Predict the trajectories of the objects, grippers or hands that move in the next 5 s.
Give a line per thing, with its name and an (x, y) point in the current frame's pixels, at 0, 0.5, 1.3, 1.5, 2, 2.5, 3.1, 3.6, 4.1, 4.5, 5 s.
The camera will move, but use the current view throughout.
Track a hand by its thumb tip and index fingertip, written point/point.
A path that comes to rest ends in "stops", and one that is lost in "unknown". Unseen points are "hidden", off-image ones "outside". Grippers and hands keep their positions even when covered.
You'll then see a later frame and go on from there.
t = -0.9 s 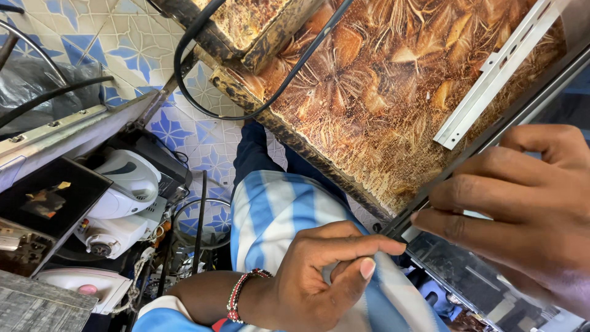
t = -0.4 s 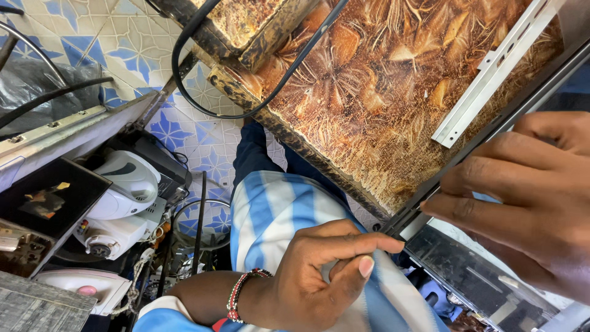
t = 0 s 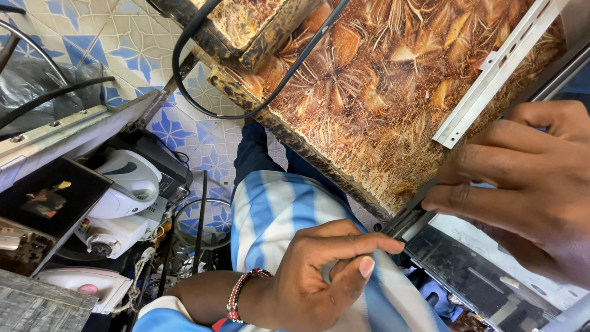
black-framed flat screen panel: (521, 175) (521, 173) (541, 179) (545, 183) (544, 187) (538, 182) stops
left hand: (372, 269)/(400, 250) (371, 278)/(395, 246) (377, 290)/(398, 258) (377, 293)/(401, 259) (373, 293)/(401, 257) stops
right hand: (450, 215)/(424, 201) (433, 209)/(428, 209) (446, 203)/(435, 209) (443, 205)/(429, 211) (437, 220)/(414, 219) (430, 226)/(409, 224) (431, 220)/(407, 226) (417, 217)/(396, 227) (396, 243)/(400, 246) (428, 234)/(415, 235) (414, 240)/(414, 240)

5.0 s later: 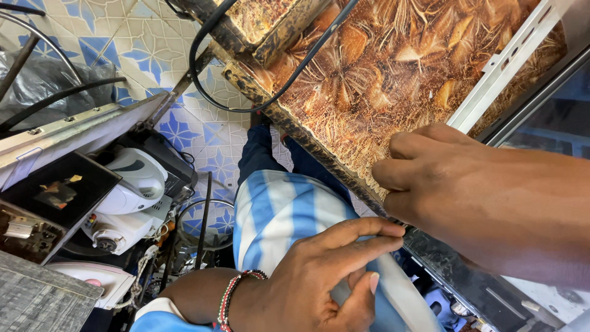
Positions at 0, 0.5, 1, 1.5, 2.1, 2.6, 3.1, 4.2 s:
right hand: (415, 237)/(415, 238) (402, 224)/(422, 249) (426, 224)/(415, 250) (415, 243)/(399, 244) (415, 240)/(418, 238) (405, 239)/(418, 233) (427, 226)/(416, 237) (415, 235)/(419, 234)

